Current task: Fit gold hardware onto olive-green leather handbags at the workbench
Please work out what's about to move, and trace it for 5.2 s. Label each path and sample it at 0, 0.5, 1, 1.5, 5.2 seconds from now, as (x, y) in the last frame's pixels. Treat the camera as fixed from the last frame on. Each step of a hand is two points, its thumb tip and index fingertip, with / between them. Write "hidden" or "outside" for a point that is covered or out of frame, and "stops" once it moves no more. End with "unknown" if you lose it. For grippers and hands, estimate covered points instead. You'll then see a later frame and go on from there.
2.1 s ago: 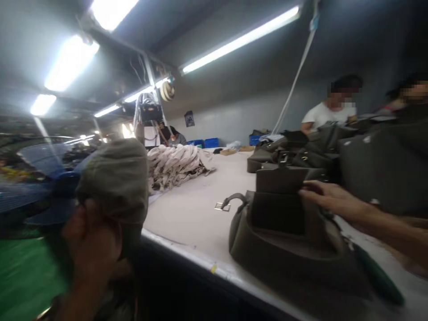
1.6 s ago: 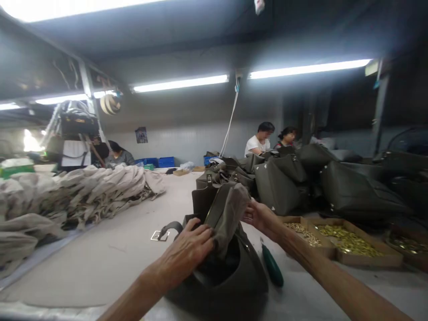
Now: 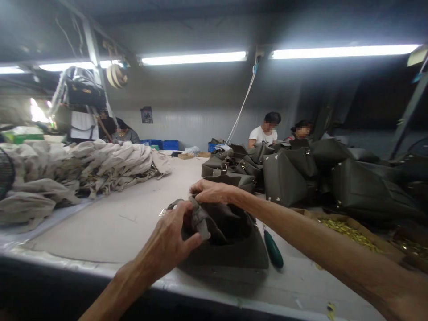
olive-green leather handbag: (224, 245) (221, 240) (222, 238) (232, 240) hidden
olive zippered fabric liner: (217, 221) (208, 217) (208, 210) (228, 213) (220, 222)
left hand: (202, 228)/(194, 210) (192, 205)/(194, 202) (191, 201)/(193, 203) (207, 212)/(208, 213) unknown
right hand: (200, 201)/(194, 202) (225, 222)/(228, 215) (231, 211)/(231, 210) (248, 197)/(238, 197) (329, 262)/(324, 261)

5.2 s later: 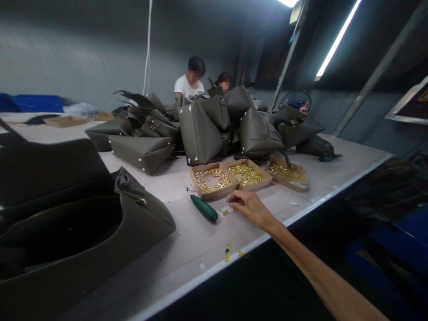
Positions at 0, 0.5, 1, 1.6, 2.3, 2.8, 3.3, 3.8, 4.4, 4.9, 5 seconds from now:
olive-green leather handbag: hidden hidden (55, 268) outside outside outside (20, 276) (16, 303) (39, 283) (27, 280) (49, 274)
olive zippered fabric liner: (67, 230) (67, 230) (56, 249) (36, 248) (39, 249) (45, 255) (47, 266) (7, 312) (7, 318) (1, 305) outside
small gold stud: (225, 211) (203, 206) (154, 194) outside outside hidden hidden hidden hidden hidden outside
right hand: (231, 204)/(228, 205) (222, 208)/(220, 210) (165, 197)/(174, 204) outside outside outside outside outside unknown

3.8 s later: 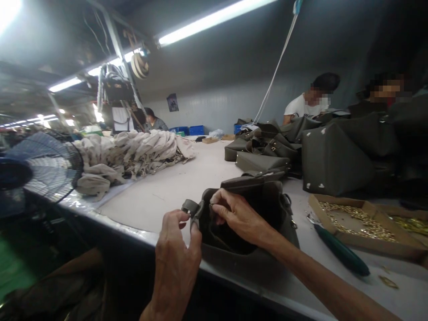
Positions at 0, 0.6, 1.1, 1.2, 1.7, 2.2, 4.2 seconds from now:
olive-green leather handbag: (244, 232) (248, 229) (248, 224) (250, 227) (253, 228) (248, 226) (231, 220)
olive zippered fabric liner: (231, 234) (230, 236) (231, 229) (227, 225) (219, 235) (217, 233) (217, 203)
small gold stud: hidden hidden hidden (218, 211) (206, 214) (203, 214) hidden
left hand: (192, 221)/(188, 217) (201, 222)/(201, 207) (202, 208)/(200, 210) (200, 202)/(199, 210) (199, 206)/(200, 217) (199, 205)/(202, 214) (208, 156)/(209, 152)
right hand: (213, 204)/(213, 207) (213, 202)/(215, 206) (222, 195)/(222, 201) (219, 208)/(219, 212) (209, 219)/(210, 224) (207, 218)/(209, 223) unknown

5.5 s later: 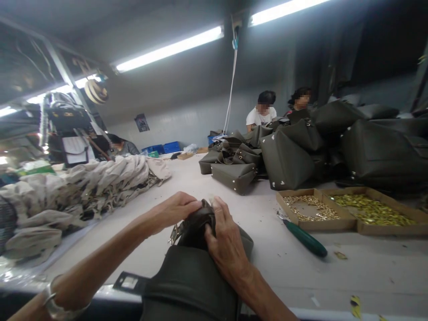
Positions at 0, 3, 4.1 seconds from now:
olive-green leather handbag: (197, 267) (223, 252) (211, 266)
olive zippered fabric liner: (194, 232) (207, 258) (208, 258)
left hand: (206, 201)/(197, 216) (206, 218)/(201, 242) (205, 213)/(208, 228)
right hand: (213, 225)/(208, 197) (305, 202)/(308, 206) (213, 218)/(212, 220)

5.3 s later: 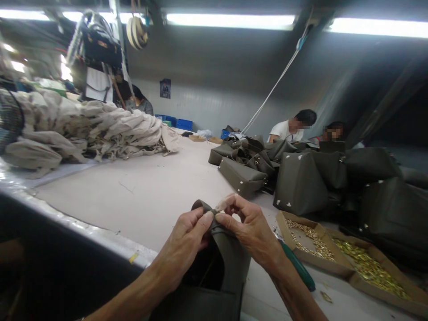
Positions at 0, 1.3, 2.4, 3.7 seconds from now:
olive-green leather handbag: (214, 272) (211, 274) (208, 278) (207, 302)
left hand: (218, 210)/(216, 226) (215, 208)/(210, 225) (209, 210)/(202, 227) (207, 218)/(200, 233)
right hand: (215, 214)/(221, 219) (214, 212)/(215, 212) (210, 210)/(210, 215) (211, 216)/(216, 225)

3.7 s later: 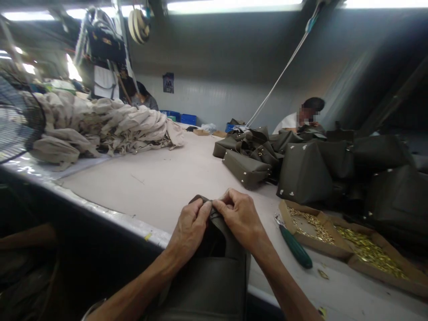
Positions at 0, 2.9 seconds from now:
olive-green leather handbag: (213, 267) (220, 241)
olive zippered fabric liner: (211, 241) (189, 241)
left hand: (212, 202)/(206, 215) (172, 231)/(179, 206)

